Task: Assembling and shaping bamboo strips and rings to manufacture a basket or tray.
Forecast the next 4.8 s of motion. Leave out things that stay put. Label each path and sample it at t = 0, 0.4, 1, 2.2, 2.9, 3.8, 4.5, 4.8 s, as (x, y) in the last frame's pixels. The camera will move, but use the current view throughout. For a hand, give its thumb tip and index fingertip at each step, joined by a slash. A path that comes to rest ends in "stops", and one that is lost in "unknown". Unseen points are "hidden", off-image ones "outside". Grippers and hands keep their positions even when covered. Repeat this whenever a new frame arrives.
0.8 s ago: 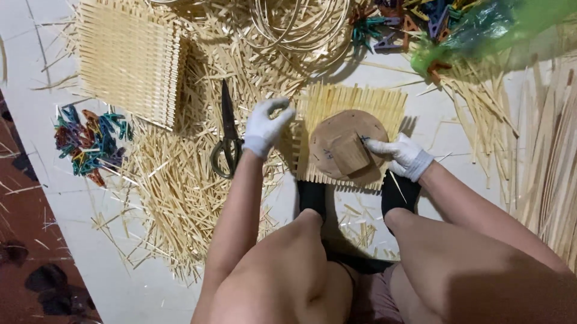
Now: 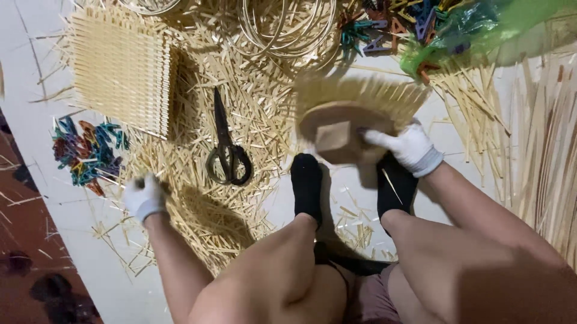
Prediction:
square woven bamboo mat: (359, 106) (341, 125) (346, 120) (343, 119) (345, 127) (349, 127) (349, 126) (346, 110)
left hand: (156, 172)/(149, 175) (263, 139)/(263, 128) (320, 160)/(339, 121) (325, 155)/(343, 130) (330, 120)/(331, 91) (332, 113)/(320, 86) (332, 114)/(328, 89) (346, 139)/(346, 107)
right hand: (371, 137)/(365, 121) (359, 136)/(340, 137) (363, 165)/(353, 122) (364, 158)/(351, 130) (358, 144)/(363, 80) (362, 143)/(356, 76) (361, 139)/(363, 75) (359, 149)/(361, 105)

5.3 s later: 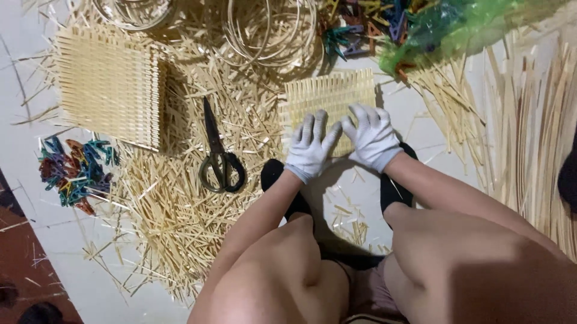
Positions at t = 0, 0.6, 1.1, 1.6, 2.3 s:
square woven bamboo mat: (329, 115) (333, 129) (336, 127) (336, 139) (337, 128)
left hand: (336, 152)/(338, 122) (340, 162)/(338, 125) (325, 141)/(331, 121) (318, 137)/(311, 118) (274, 92)/(266, 85)
right hand: (347, 155)/(344, 118) (315, 106)/(316, 88) (351, 126)/(367, 106) (360, 130)/(365, 120) (353, 139)/(332, 127)

